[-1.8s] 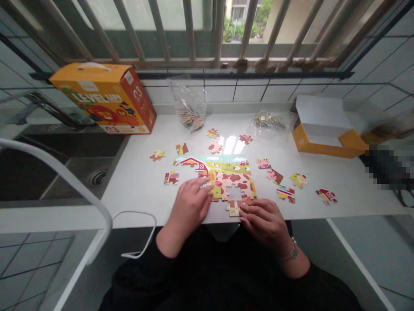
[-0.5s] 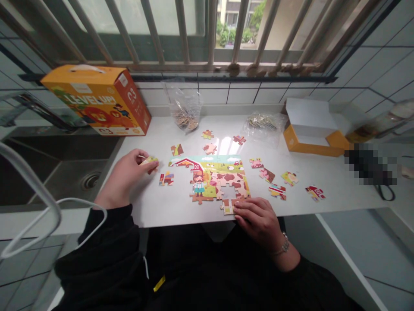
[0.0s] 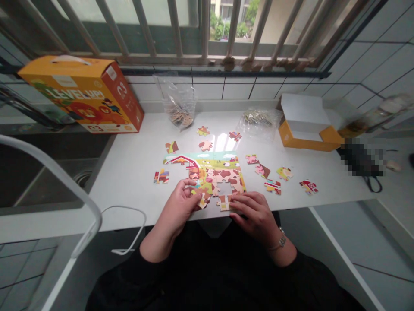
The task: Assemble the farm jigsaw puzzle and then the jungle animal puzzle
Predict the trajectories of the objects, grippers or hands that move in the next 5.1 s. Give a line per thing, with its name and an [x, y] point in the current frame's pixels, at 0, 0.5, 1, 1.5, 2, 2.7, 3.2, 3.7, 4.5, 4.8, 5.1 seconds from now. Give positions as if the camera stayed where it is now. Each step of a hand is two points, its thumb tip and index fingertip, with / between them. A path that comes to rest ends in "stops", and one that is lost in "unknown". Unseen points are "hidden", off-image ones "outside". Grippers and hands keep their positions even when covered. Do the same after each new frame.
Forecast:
green and brown fence puzzle piece: [201, 200] [213, 209] [212, 206] [210, 207] [210, 206] [213, 204] stops
pink cow-spotted puzzle piece: [205, 145] [205, 145] [205, 145] [205, 145] [205, 145] [205, 145] [205, 145] [205, 145] [206, 144] [214, 144] [219, 184]
left hand: [207, 193]/[195, 187] [216, 201]/[207, 203] [209, 212]/[214, 206] [207, 211]/[214, 201] [208, 212]/[215, 201] [213, 217]/[218, 202] [213, 212]/[219, 204] stops
right hand: [233, 212]/[230, 205] [218, 214]/[214, 205] [215, 212]/[213, 209] [214, 210]/[213, 207] [214, 211]/[212, 206] [228, 211]/[225, 204] [319, 177]/[316, 174] [261, 183]/[259, 182] [210, 150]/[203, 142] [215, 148]/[211, 144] [223, 184]/[217, 181]

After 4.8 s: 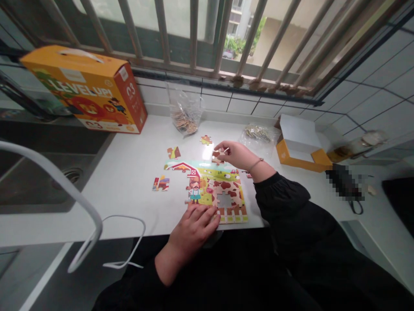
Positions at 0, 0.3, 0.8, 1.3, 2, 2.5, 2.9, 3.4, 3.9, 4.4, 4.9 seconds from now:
pink cow-spotted puzzle piece: [219, 155] [221, 197] [223, 197] [222, 199] [228, 185] stops
brown and green corner puzzle piece: [173, 153] [173, 153] [173, 153] [173, 153] [173, 153] [175, 151] [177, 153] [200, 212] [192, 210] [174, 208] [176, 206]
left hand: [213, 225]/[219, 218] [213, 225]/[219, 218] [213, 225]/[220, 217] [214, 225]/[220, 218] [176, 167]/[180, 160] [173, 157]/[172, 147] [178, 155]/[174, 152] [197, 212]/[193, 207] [186, 210]/[186, 201] [173, 206]/[170, 204] [175, 215]/[171, 204]
right hand: [219, 159]/[215, 154] [224, 197]/[219, 192] [228, 199]/[221, 195] [224, 201]/[223, 204] [224, 209]/[220, 203] [223, 213]/[220, 212] [221, 212]/[220, 212] [222, 213]/[221, 213] [223, 214]/[221, 211] [223, 214]/[221, 211] [217, 223]/[221, 207]

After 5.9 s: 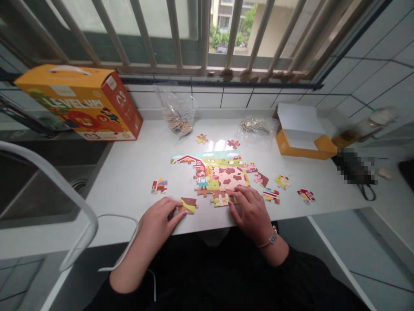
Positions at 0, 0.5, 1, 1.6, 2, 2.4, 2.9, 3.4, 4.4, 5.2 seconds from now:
brown and green corner puzzle piece: [188, 205] [186, 196] [185, 198] [184, 199] [185, 199] [184, 198] [179, 199] stops
pink and green pig puzzle piece: [250, 168] [250, 168] [251, 167] [256, 167] [239, 181] [236, 188] [236, 188] [229, 186] [226, 185] [222, 186]
pink and brown pig puzzle piece: [261, 179] [261, 179] [261, 179] [261, 179] [262, 180] [263, 181] [240, 190] [207, 201] [218, 184] [215, 186]
left hand: [184, 211]/[181, 211] [182, 206]/[180, 203] [182, 205]/[182, 204] [181, 205]/[181, 205] [181, 205]/[181, 206] [181, 205]/[181, 206] [191, 206]/[191, 204] [208, 197]/[205, 185] [218, 191]/[220, 188] [216, 193]/[219, 190]
right hand: [232, 202]/[230, 195] [261, 188]/[261, 183] [253, 172]/[250, 160] [255, 168]/[255, 166] [246, 179]/[241, 178] [265, 186]/[263, 181] [246, 196]/[235, 183] [232, 195]/[226, 184] [231, 189]/[228, 187] [230, 195]/[225, 195]

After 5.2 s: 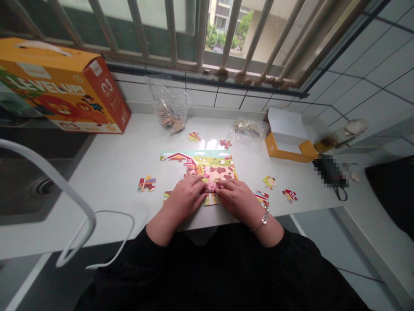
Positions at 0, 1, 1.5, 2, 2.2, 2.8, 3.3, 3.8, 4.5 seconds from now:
brown and green corner puzzle piece: [168, 196] [172, 200] [180, 201] [228, 198] [236, 188] [227, 185] hidden hidden hidden
pink and green pig puzzle piece: [213, 186] [215, 187] [218, 188] [218, 188] [218, 188] [221, 187] [213, 201] hidden hidden
pink and brown pig puzzle piece: [206, 185] [206, 187] [206, 187] [206, 187] [207, 189] [208, 196] [209, 201] [184, 209] [185, 204]
left hand: [206, 192]/[210, 189] [171, 206]/[171, 193] [182, 200]/[174, 203] [219, 210]/[218, 202] [215, 196]/[219, 187] [218, 190]/[219, 186] [211, 205]/[211, 202] [174, 219]/[181, 211] [176, 210]/[185, 205]
right hand: [220, 194]/[215, 194] [224, 199]/[213, 193] [228, 202]/[222, 199] [231, 192]/[228, 195] [238, 184]/[234, 185] [230, 183]/[227, 181] [223, 197]/[223, 202] [194, 224]/[189, 210] [196, 219]/[191, 205]

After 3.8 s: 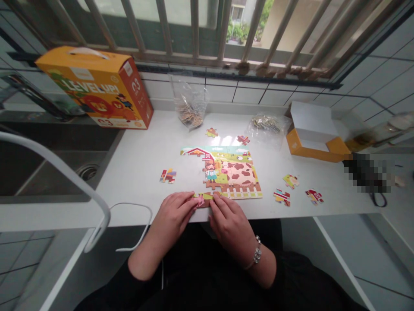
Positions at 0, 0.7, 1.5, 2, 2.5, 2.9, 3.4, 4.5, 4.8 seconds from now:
left hand: [194, 209]/[200, 202] [196, 201]/[203, 196] [213, 212]/[217, 196] [213, 219]/[213, 190] [193, 217]/[204, 191] [193, 218]/[195, 191] [194, 217]/[198, 194] [172, 177]/[172, 170] [171, 176]/[172, 170]
right hand: [212, 215]/[207, 202] [214, 211]/[209, 197] [230, 203]/[222, 195] [222, 210]/[215, 192] [223, 209]/[215, 192] [223, 209]/[214, 192] [223, 208]/[215, 192] [274, 195]/[272, 183] [287, 200]/[282, 191]

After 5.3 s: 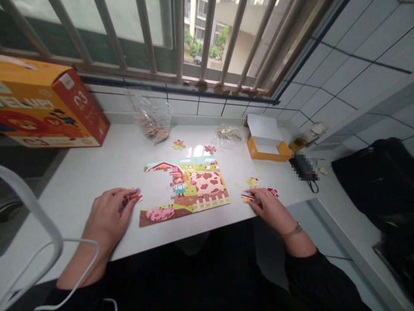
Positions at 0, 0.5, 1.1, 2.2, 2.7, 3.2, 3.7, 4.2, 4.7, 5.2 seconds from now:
red-striped barn puzzle piece: [248, 197] [249, 198] [170, 178] [161, 175] [163, 175] stops
yellow and pink puzzle piece: [179, 144] [179, 144] [179, 144] [179, 144] [179, 144] [179, 144] [177, 147] [177, 148] [165, 201] [163, 201]
right hand: [252, 201]/[247, 193] [251, 203]/[254, 187] [176, 182]/[173, 177] [167, 179]/[166, 181] [174, 175]/[169, 165] [173, 178]/[164, 172] [184, 152]/[178, 146] [182, 151]/[178, 144] [173, 204]/[169, 206] [174, 212]/[164, 207]

